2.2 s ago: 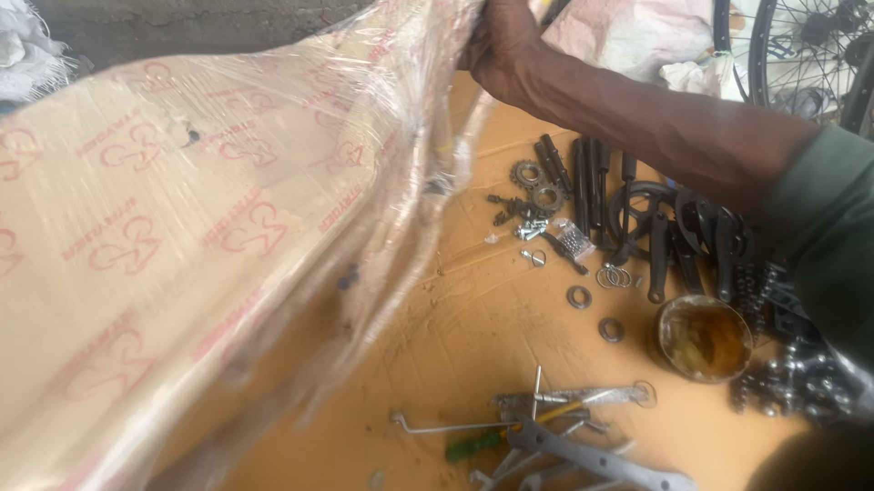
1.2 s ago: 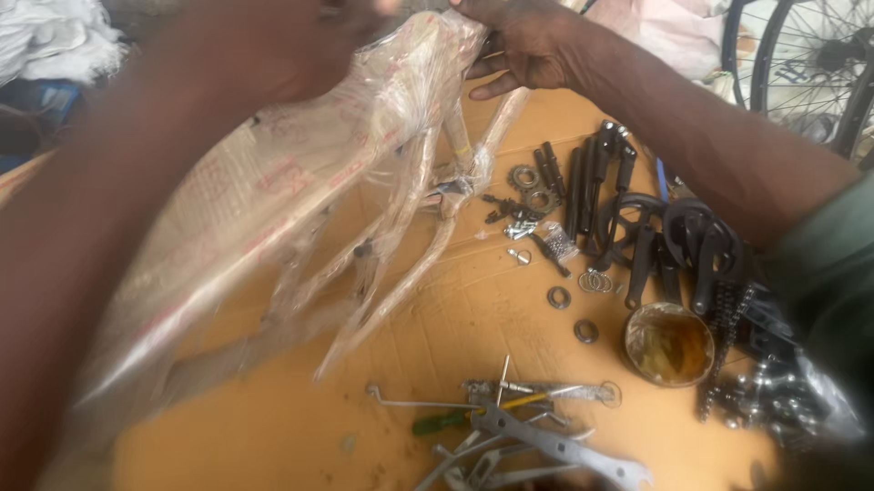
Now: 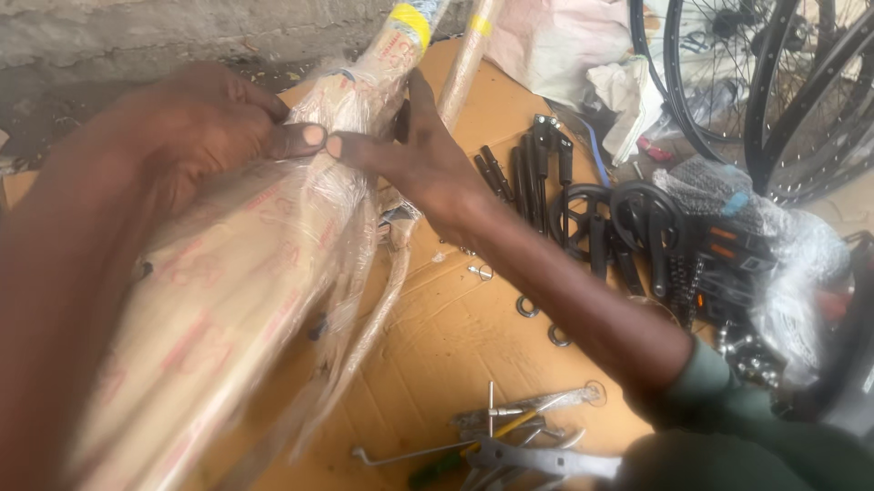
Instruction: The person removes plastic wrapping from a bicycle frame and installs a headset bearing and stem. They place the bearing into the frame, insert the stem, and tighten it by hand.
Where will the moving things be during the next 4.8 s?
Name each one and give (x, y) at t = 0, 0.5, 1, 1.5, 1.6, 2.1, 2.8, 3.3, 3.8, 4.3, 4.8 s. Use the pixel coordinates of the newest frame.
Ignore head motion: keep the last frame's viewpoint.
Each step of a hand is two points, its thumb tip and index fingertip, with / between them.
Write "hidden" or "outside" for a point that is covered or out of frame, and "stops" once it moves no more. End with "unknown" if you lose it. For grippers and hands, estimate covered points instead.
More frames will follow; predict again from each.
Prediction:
plastic-wrapped bicycle frame: (335, 205) (349, 195) (348, 191) (343, 192) (342, 192) (357, 195) (356, 199) (355, 204) (354, 194) (340, 194) (337, 194)
left hand: (326, 137)/(293, 124) (315, 81)/(306, 90) (369, 144)/(316, 162) (362, 148)/(338, 133) (370, 147)/(335, 119) (398, 170)/(371, 64) (347, 18)/(339, 95) (374, 154)/(340, 95) (337, 126)/(304, 81) (353, 157)/(321, 134) (334, 167)/(302, 147)
right hand: (332, 148)/(396, 66) (382, 132)/(381, 81) (377, 109)/(358, 64) (367, 50)/(353, 44) (349, 38)/(342, 33) outside (347, 129)/(385, 141) (400, 186)/(398, 173) (384, 144)/(334, 49) (368, 163)/(339, 114) (382, 164)/(336, 105)

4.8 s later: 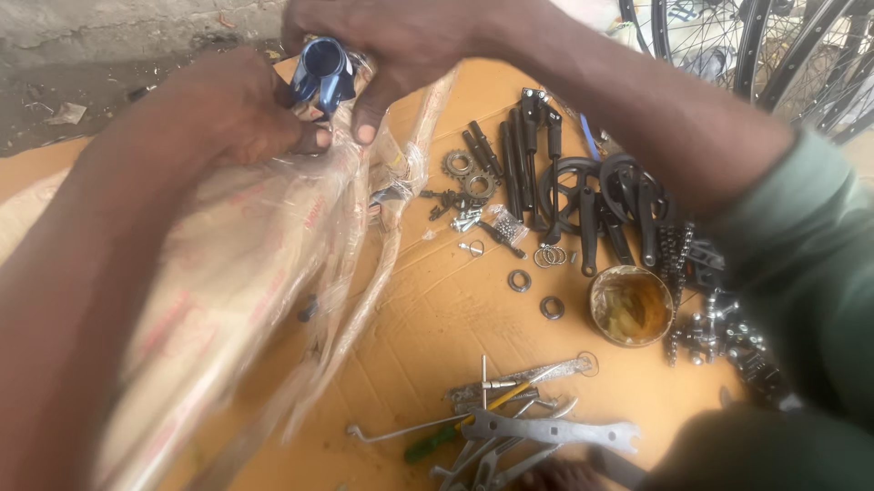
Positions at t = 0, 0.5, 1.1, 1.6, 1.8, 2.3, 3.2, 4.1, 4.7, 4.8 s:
plastic-wrapped bicycle frame: (325, 177) (328, 175) (341, 183) (339, 198) (342, 192) stops
black quick-release lever bolt: (444, 198) (444, 198) (449, 161) (454, 126) (442, 123) (431, 107) (429, 96) (430, 88) (422, 67) (422, 61)
small black nut: hidden hidden hidden hidden hidden (471, 113) (471, 94) (455, 84) (436, 37) (441, 41)
left hand: (320, 149)/(287, 130) (365, 98)/(323, 91) (401, 39)/outside (459, 168)/(429, 103) (441, 159)/(418, 152) (433, 123)/(415, 145) (436, 109)/(417, 135) (435, 104)/(411, 135) (436, 71)/outside (434, 80)/(419, 9)

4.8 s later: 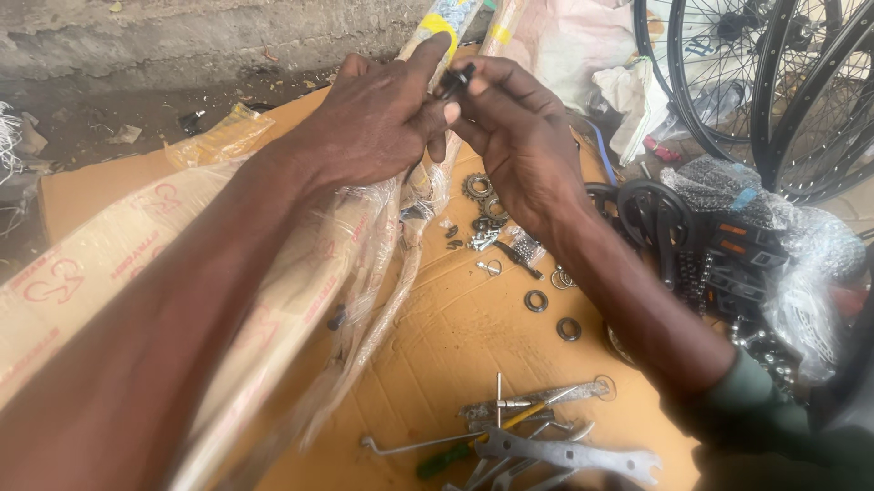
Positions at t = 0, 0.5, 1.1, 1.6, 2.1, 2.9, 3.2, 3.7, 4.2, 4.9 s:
black quick-release lever bolt: (448, 90) (471, 120) (498, 149) (466, 126) (433, 142) (399, 123) (397, 117) (395, 118) (412, 126) (415, 123)
small black nut: (466, 72) (466, 82) hidden hidden hidden hidden hidden (353, 100) (352, 99) (359, 98)
left hand: (459, 108)/(446, 44) (472, 94)/(484, 84) (463, 108)/(458, 115) (457, 113)/(447, 126) outside/(357, 14) (358, 54)/(356, 70) (346, 87)/(341, 90) (354, 67)/(349, 74) (355, 63)/(347, 81) (355, 75)/(351, 77)
right hand: (479, 88)/(469, 76) (490, 76)/(479, 78) (478, 85)/(472, 97) (468, 146)/(461, 116) (444, 167)/(439, 151) (400, 145)/(412, 137) (406, 122)/(416, 125) (403, 116)/(410, 120) (413, 150)/(416, 116) (437, 109)/(430, 100)

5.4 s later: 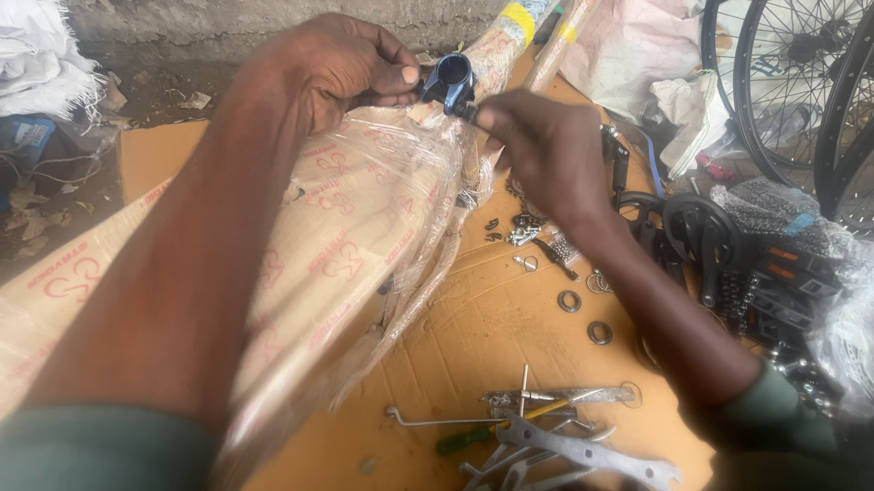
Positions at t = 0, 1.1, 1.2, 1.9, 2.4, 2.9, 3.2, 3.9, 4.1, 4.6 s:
right hand: (489, 116)/(487, 109) (492, 123)/(490, 96) (484, 148)/(488, 113) (471, 142)/(486, 125) (481, 72)/(490, 68) (491, 76)/(491, 80) (464, 142)/(470, 121) (474, 124)/(479, 112) (490, 76)/(500, 81) (501, 62)/(502, 69)

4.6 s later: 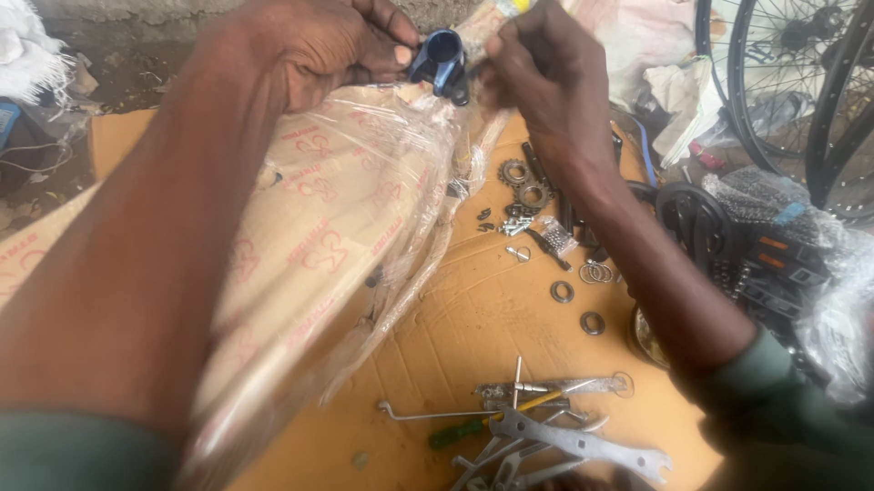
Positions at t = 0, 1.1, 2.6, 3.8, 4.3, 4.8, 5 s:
plastic-wrapped bicycle frame: (415, 175) (389, 162) (407, 178) stops
black quick-release lever bolt: (462, 90) (445, 119) (445, 119) (442, 125) (440, 124) (451, 122) (451, 122)
small black nut: hidden (360, 66) (398, 86) hidden hidden hidden hidden
black metal stem tube: hidden hidden outside (404, 8) (404, 7) (411, 8) (427, 28)
left hand: (409, 58)/(411, 45) (375, 48)/(375, 51) (447, 0)/outside (470, 79)/(448, 54) (448, 56)/(431, 86) (455, 57)/(420, 78) (473, 64)/(438, 68)
right hand: (493, 47)/(494, 54) (505, 159)/(513, 175) (417, 59)/outside (444, 178)/(434, 157) (441, 178)/(436, 154) outside outside

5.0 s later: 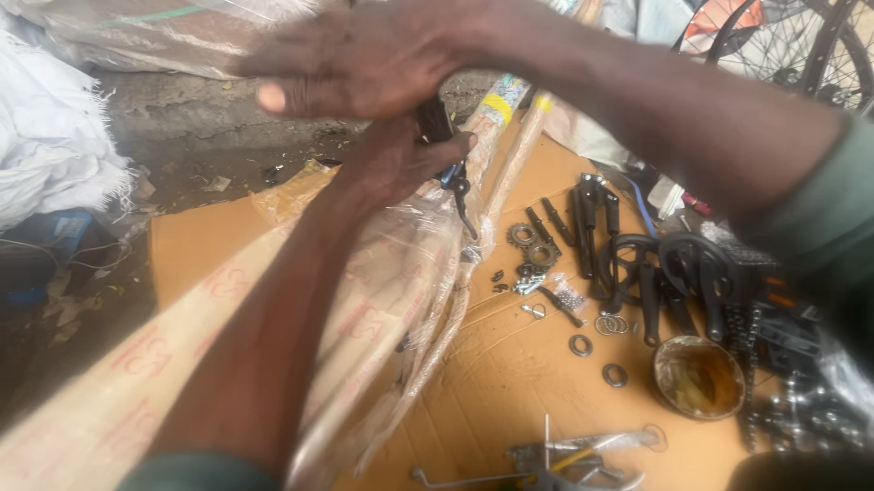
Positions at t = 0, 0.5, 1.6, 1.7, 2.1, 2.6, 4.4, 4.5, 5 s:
black quick-release lever bolt: (462, 203) (462, 203) (462, 203) (462, 203) (464, 186) (466, 167) hidden (468, 178) (459, 170)
black metal stem tube: (433, 117) (431, 100) (429, 96) (425, 92) (427, 93) (436, 115) stops
left hand: (476, 143)/(445, 148) (476, 141)/(444, 143) (477, 112)/(440, 142) (472, 106)/(430, 140) (460, 136)/(436, 151) (418, 153)/(419, 155) (408, 144)/(394, 161) (406, 142)/(392, 157) (402, 143)/(393, 143)
right hand: (293, 89)/(311, 79) (298, 98)/(312, 88) (477, 97)/(503, 106) (493, 188)/(499, 177) (456, 203)/(459, 184) (476, 147)/(484, 145) (466, 151)/(483, 181) (470, 133)/(471, 183) (463, 188)/(474, 158)

